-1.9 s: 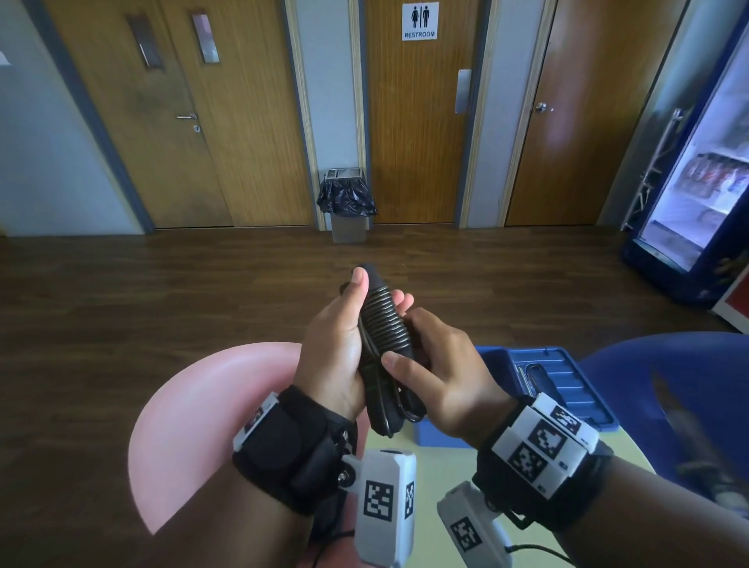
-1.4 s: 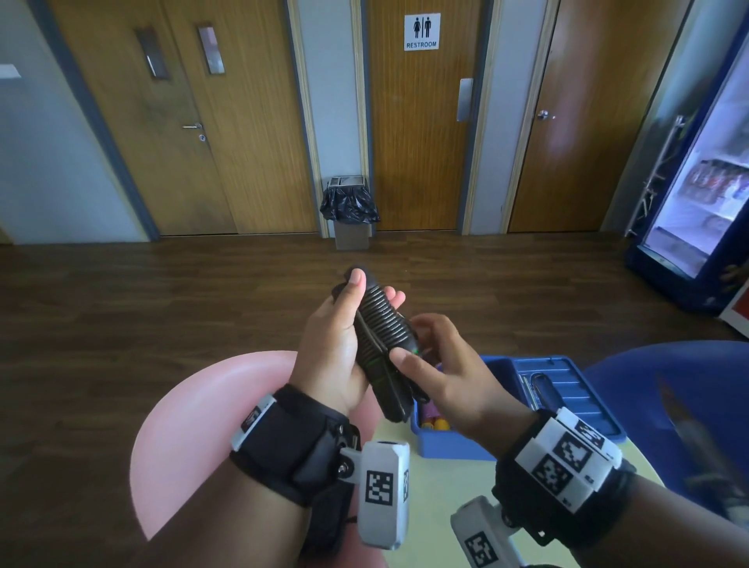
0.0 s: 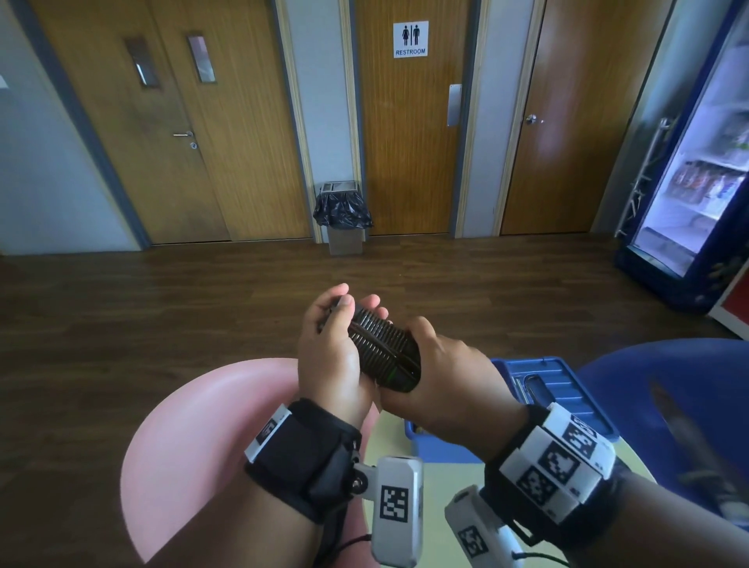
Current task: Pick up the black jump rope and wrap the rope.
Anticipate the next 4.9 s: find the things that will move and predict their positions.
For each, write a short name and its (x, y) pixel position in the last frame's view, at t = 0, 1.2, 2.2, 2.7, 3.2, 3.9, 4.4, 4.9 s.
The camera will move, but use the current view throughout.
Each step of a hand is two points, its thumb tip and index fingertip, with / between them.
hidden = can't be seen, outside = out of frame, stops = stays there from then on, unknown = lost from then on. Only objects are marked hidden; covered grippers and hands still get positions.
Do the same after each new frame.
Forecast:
black jump rope: (384, 349) (371, 348) (434, 365) (537, 364) (598, 374) (635, 386) (652, 383) (651, 375)
left hand: (350, 298)/(351, 288) (304, 274)/(342, 274) (460, 333)/(449, 325) (526, 305)/(526, 318) (565, 306)/(604, 331) (588, 307)/(612, 323) (598, 306)/(659, 326) (599, 302)/(640, 339)
right hand: (375, 386)/(404, 345) (373, 362)/(375, 327) (486, 364)/(483, 326) (600, 469)/(548, 363) (647, 463)/(593, 356) (708, 481)/(665, 389) (694, 475)/(675, 399) (708, 480)/(702, 396)

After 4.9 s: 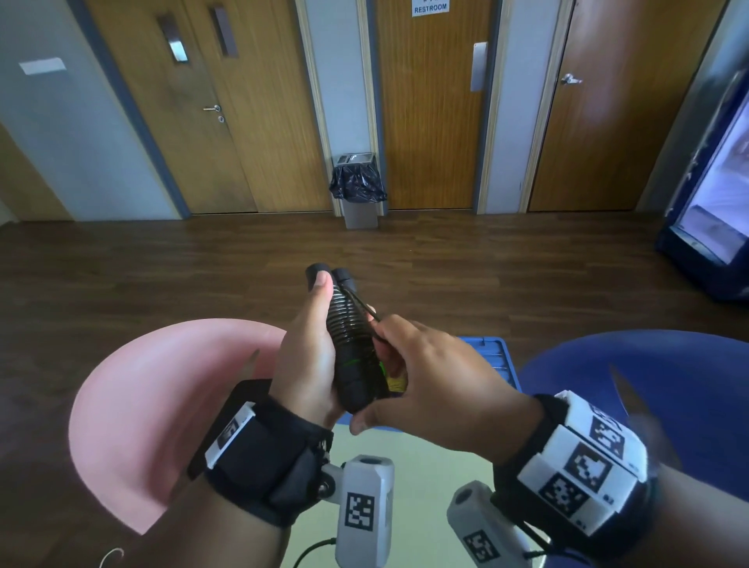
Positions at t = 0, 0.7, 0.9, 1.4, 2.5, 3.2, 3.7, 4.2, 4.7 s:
black jump rope: (350, 340) (329, 332) (334, 313) (377, 363) (347, 326) (236, 298) (187, 297) stops
left hand: (331, 269)/(378, 308) (299, 272)/(352, 294) (314, 267)/(334, 258) (361, 374)/(352, 345) (380, 347)/(341, 299) (224, 300)/(239, 274) (166, 273)/(211, 268) (160, 280)/(197, 271) (177, 292)/(198, 266)
right hand: (345, 436)/(383, 363) (345, 412)/(350, 320) (353, 351)/(366, 285) (395, 382)/(388, 339) (375, 320)/(372, 343) (272, 273)/(283, 286) (195, 262)/(199, 292) (175, 267)/(200, 279) (194, 281)/(197, 277)

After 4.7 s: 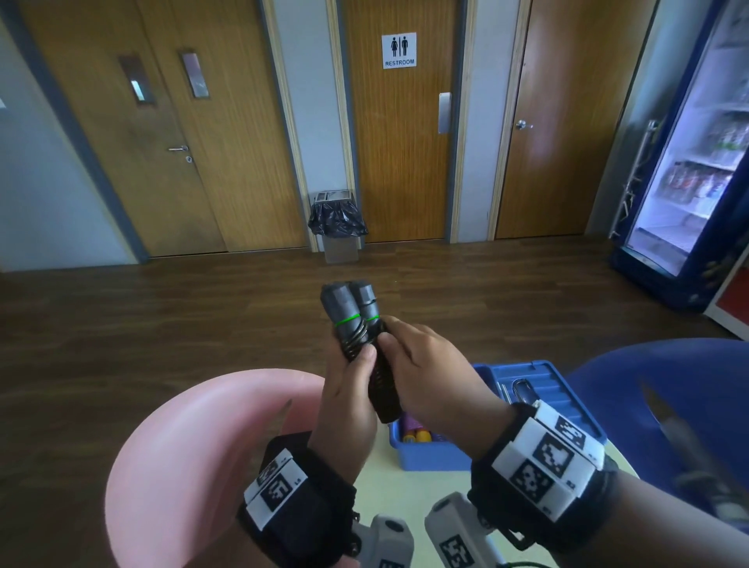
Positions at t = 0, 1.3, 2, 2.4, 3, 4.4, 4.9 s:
black jump rope: (365, 350) (345, 332) (349, 338) (353, 354) (361, 362) stops
left hand: (370, 347)/(366, 315) (359, 338)/(369, 310) (366, 359)/(376, 330) (372, 374)/(382, 334) (371, 375)/(385, 342) (359, 396)/(380, 359) (366, 364)/(386, 343)
right hand: (385, 333)/(370, 328) (400, 334)/(377, 320) (378, 354)/(392, 356) (388, 375)/(407, 391) (381, 372)/(413, 391) (384, 366)/(409, 391) (391, 356)/(408, 391)

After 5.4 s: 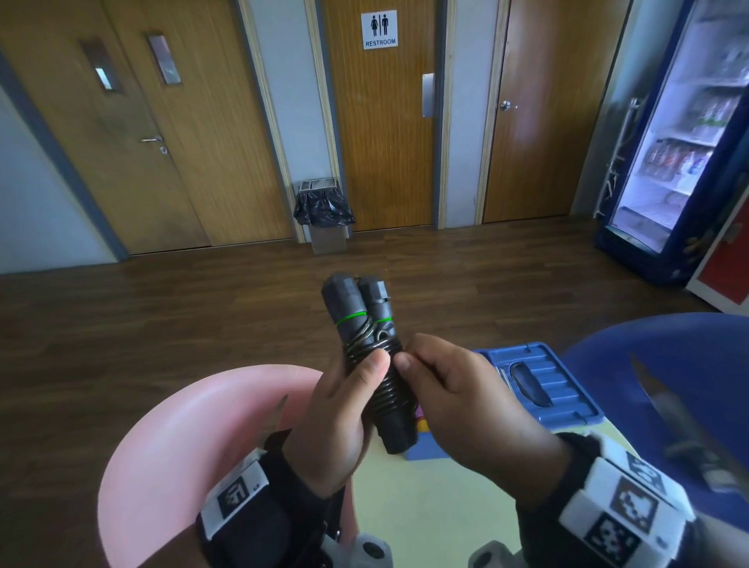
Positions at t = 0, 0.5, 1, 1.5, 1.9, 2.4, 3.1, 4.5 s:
black jump rope: (373, 361) (361, 344) (359, 359) (375, 361) (378, 359) (384, 363) (413, 354) (404, 374)
left hand: (382, 356)/(397, 343) (361, 329)/(382, 321) (358, 338)/(380, 339) (379, 352)/(394, 355) (383, 342)/(407, 350) (384, 342)/(411, 362) (446, 372)/(427, 340) (432, 392)/(417, 364)
right hand: (397, 357)/(420, 389) (386, 338)/(415, 373) (378, 374)/(403, 398) (393, 369)/(415, 400) (391, 348)/(418, 391) (403, 341)/(405, 340) (415, 322)/(423, 331) (435, 344)/(440, 347)

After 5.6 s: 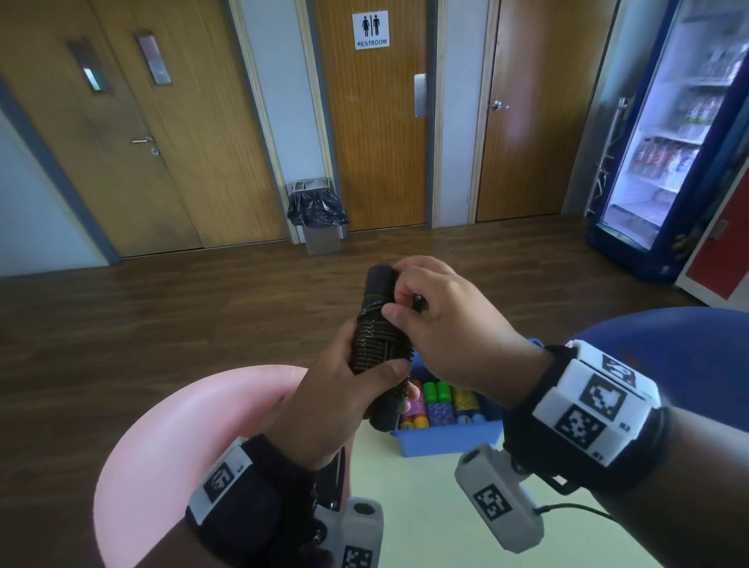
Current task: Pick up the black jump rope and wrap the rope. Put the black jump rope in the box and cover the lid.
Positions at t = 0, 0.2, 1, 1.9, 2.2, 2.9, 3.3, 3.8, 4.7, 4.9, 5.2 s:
black jump rope: (383, 345) (387, 356) (400, 334) (484, 345) (565, 340) (614, 359) (499, 379) hidden hidden (452, 478) (452, 478)
left hand: (413, 372)/(395, 337) (414, 387)/(399, 345) (348, 328)/(375, 344) (425, 327)/(452, 346) (515, 322)/(519, 330) (577, 307)/(591, 341) (448, 338)/(473, 363) unknown
right hand: (388, 306)/(405, 315) (390, 314)/(407, 323) (431, 274)/(439, 300) (523, 300)/(532, 320) (606, 306)/(610, 314) (614, 325)/(628, 331) (517, 352)/(514, 364) unknown

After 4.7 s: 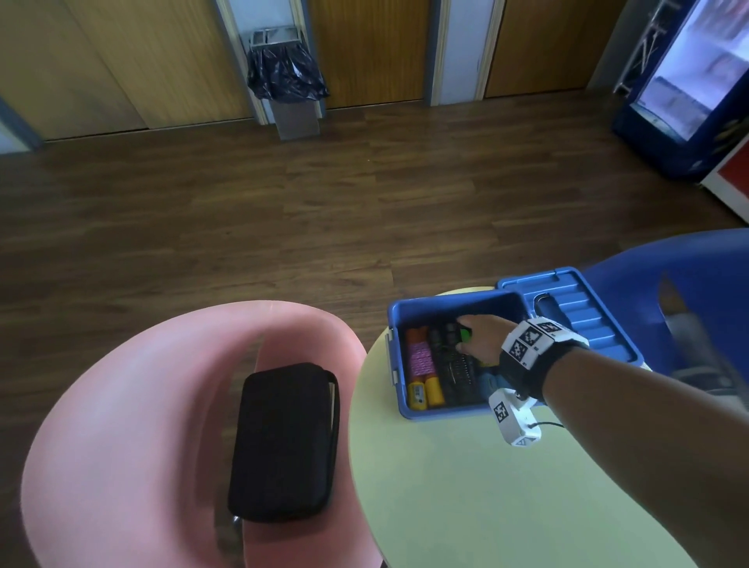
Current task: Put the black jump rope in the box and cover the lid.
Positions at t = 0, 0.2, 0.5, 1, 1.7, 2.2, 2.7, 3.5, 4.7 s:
blue plastic box: (461, 355) (461, 355) (469, 370) (486, 404) (518, 465) stops

